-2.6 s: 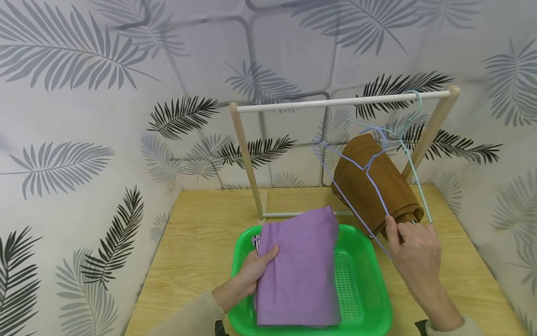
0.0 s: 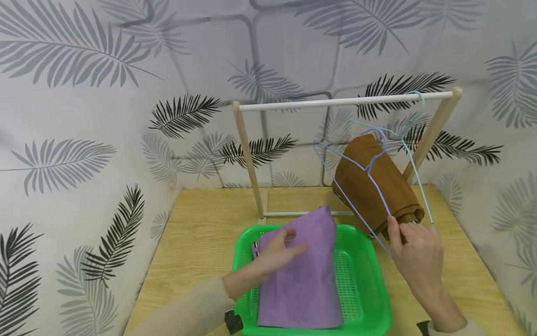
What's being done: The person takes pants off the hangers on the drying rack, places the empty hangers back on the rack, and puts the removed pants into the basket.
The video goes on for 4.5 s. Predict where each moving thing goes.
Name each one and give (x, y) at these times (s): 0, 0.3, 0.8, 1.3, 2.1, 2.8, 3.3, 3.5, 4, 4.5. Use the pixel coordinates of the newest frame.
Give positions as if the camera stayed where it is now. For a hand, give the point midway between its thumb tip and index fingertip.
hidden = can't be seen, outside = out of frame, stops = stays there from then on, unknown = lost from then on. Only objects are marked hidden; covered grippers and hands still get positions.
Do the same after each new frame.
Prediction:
left hand: (301, 231) (307, 232) (317, 246) (319, 253) (320, 263) (320, 268) (321, 270) (321, 270) (326, 277) (332, 294)

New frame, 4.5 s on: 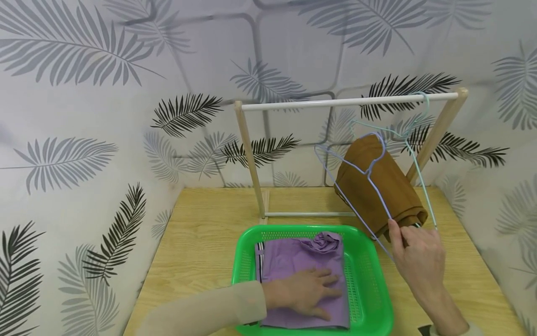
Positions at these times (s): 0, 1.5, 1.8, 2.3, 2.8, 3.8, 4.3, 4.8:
left hand: (333, 295) (336, 300) (326, 291) (295, 291) (289, 297) stops

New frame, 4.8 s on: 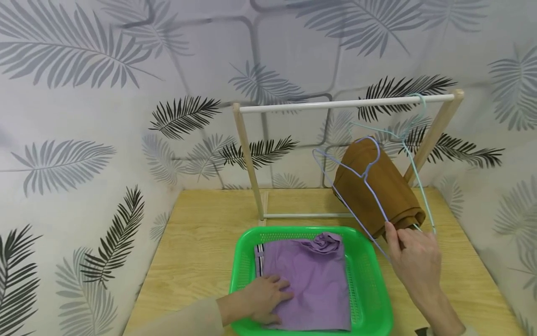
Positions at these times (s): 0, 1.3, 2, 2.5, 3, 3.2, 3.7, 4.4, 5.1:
blue-violet hanger: (363, 180) (358, 180) (360, 180) (356, 180) (355, 179) (355, 179) (352, 179) (344, 174) (326, 164)
left hand: (289, 297) (274, 218) (262, 195) (256, 182) (256, 175) (255, 173) stops
right hand: (387, 237) (381, 234) (384, 235) (382, 235) (381, 234) (380, 233) (378, 232) (371, 225) (357, 209)

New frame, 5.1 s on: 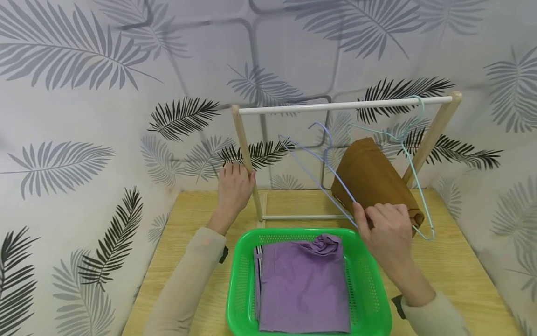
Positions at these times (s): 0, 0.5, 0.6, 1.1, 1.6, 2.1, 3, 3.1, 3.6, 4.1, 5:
blue-violet hanger: (325, 166) (316, 159) (315, 157) (307, 145) (303, 141) (299, 146) (295, 150) stops
right hand: (356, 211) (349, 203) (348, 201) (343, 187) (336, 178) (332, 181) (327, 181) (328, 180) (340, 175) (375, 171) (405, 178)

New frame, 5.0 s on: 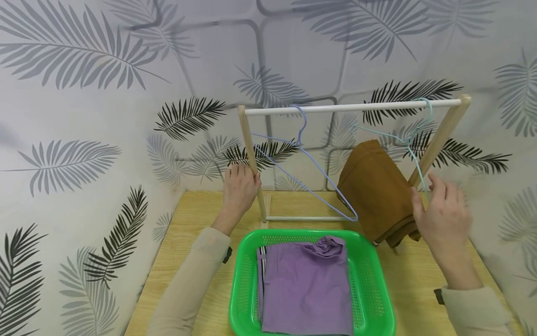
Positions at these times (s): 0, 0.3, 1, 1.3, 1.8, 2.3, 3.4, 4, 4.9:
mint green hanger: (409, 147) (409, 147) (409, 148) (409, 148) (406, 147) (403, 147) (411, 142) (417, 142) (422, 160)
brown folded pants: (379, 193) (379, 193) (380, 195) (382, 196) (385, 199) (388, 201) (392, 197) (397, 199) (400, 214)
right hand: (412, 181) (413, 181) (420, 185) (421, 185) (423, 184) (424, 184) (435, 181) (444, 185) (449, 209)

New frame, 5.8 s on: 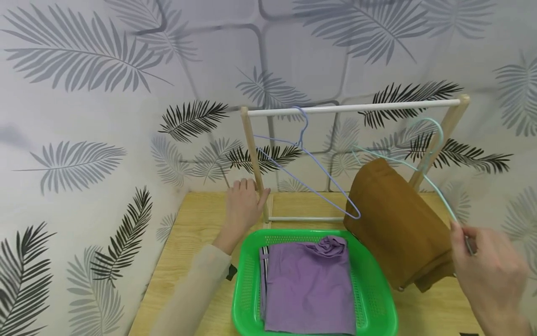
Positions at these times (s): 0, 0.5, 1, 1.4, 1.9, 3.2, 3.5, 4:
mint green hanger: (421, 173) (424, 176) (423, 178) (421, 177) (420, 174) (420, 174) (420, 175) (416, 182)
brown folded pants: (400, 224) (402, 228) (401, 230) (400, 230) (398, 225) (391, 227) (389, 229) (385, 230)
left hand: (264, 189) (293, 202) (325, 219) (342, 227) (357, 228) (360, 216) stops
right hand: (447, 224) (450, 228) (448, 230) (446, 230) (444, 227) (441, 228) (440, 230) (433, 233)

